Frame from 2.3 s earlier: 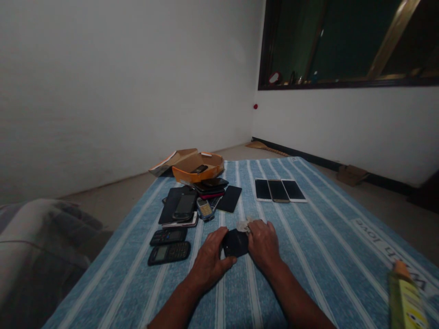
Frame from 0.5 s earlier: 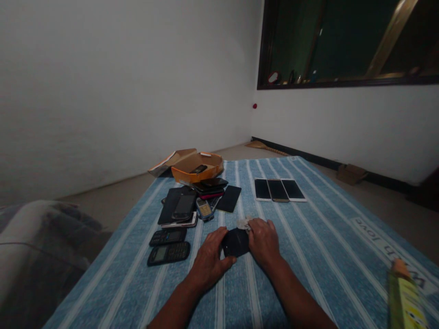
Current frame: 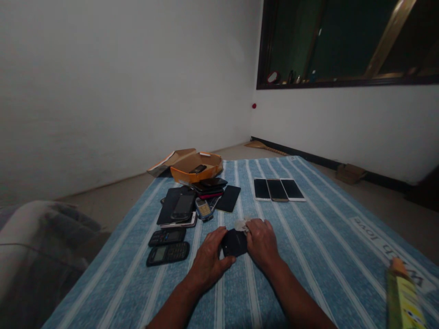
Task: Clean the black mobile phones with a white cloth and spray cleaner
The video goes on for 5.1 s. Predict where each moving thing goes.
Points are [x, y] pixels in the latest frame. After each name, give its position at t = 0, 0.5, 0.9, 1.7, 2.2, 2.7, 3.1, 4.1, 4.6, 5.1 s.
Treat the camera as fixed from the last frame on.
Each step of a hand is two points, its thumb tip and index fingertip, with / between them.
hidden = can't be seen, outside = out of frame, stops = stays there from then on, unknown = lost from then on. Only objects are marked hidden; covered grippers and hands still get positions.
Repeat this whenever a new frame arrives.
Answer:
right hand: [250, 231]/[244, 231] [251, 231]/[244, 231] [249, 231]/[243, 231] [252, 229]/[246, 227] [253, 229]/[247, 228] [252, 229]/[245, 228] [252, 231]/[247, 230] [256, 233]/[251, 231] stops

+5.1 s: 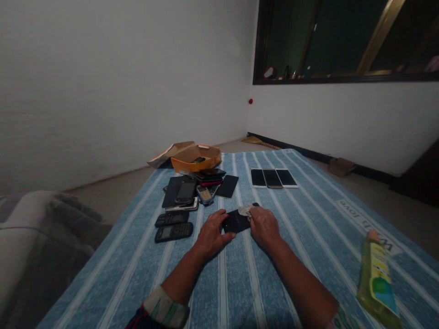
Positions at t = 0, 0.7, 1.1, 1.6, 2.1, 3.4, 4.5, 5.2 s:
crumpled white cloth: [246, 211] [245, 209] [249, 218] [245, 209] [251, 221] [247, 210] [245, 208] [251, 218]
right hand: [253, 217]/[249, 215] [253, 216]/[248, 214] [257, 225]/[253, 224] [254, 216]/[249, 214] [259, 229]/[254, 226] [255, 218]/[251, 217] [253, 214]/[250, 214] [260, 225]/[255, 224]

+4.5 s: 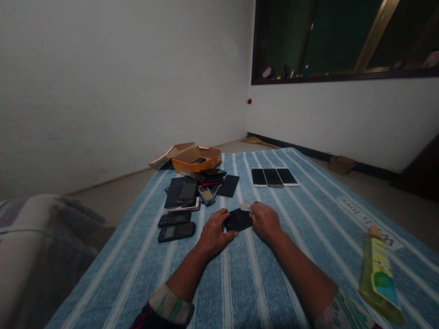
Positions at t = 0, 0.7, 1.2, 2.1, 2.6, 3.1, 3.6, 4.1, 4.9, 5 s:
crumpled white cloth: [246, 207] [252, 217] [252, 215] [252, 219] [237, 228] [241, 227] [244, 225] [246, 222] [237, 229] [240, 227]
right hand: [255, 213]/[251, 213] [262, 224]/[257, 223] [262, 224]/[257, 222] [261, 227]/[255, 226] [247, 236]/[242, 234] [251, 234]/[245, 233] [253, 231]/[248, 231] [255, 229]/[248, 227] [247, 234]/[242, 233] [250, 232]/[244, 231]

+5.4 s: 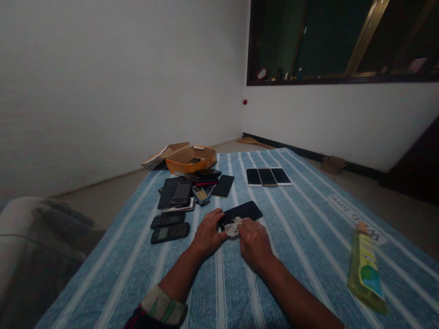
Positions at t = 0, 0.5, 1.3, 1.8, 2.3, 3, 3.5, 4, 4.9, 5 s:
crumpled white cloth: [233, 228] [230, 229] [238, 223] [230, 232] [233, 231] [241, 224] [238, 229] [229, 235] [222, 240] [226, 237]
right hand: [244, 233]/[238, 232] [240, 234]/[235, 234] [245, 230]/[240, 228] [241, 238]/[233, 232] [244, 237]/[234, 231] [253, 231]/[241, 223] [248, 235]/[237, 230] [236, 239]/[230, 233] [232, 242]/[226, 234] [235, 241]/[229, 234]

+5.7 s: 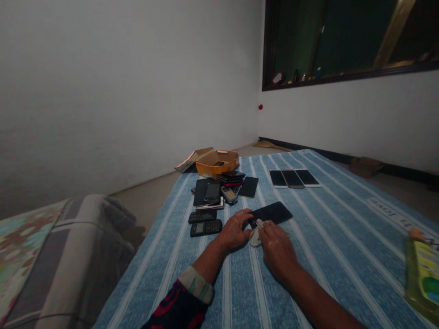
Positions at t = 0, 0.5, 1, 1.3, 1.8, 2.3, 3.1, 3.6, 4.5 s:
crumpled white cloth: [256, 234] [249, 238] [247, 238] [246, 236] [245, 235] [245, 236] [244, 234] stops
left hand: [252, 232]/[255, 218] [249, 222]/[256, 216] [249, 216]/[254, 211] [249, 214]/[254, 211] [248, 213]/[253, 210] [248, 213]/[253, 210] [246, 209]/[251, 210] stops
right hand: [266, 239]/[258, 230] [262, 244]/[252, 234] [260, 244]/[250, 237] [258, 242]/[249, 236] [255, 235]/[247, 232] [252, 231]/[246, 231] [249, 229]/[242, 227] stops

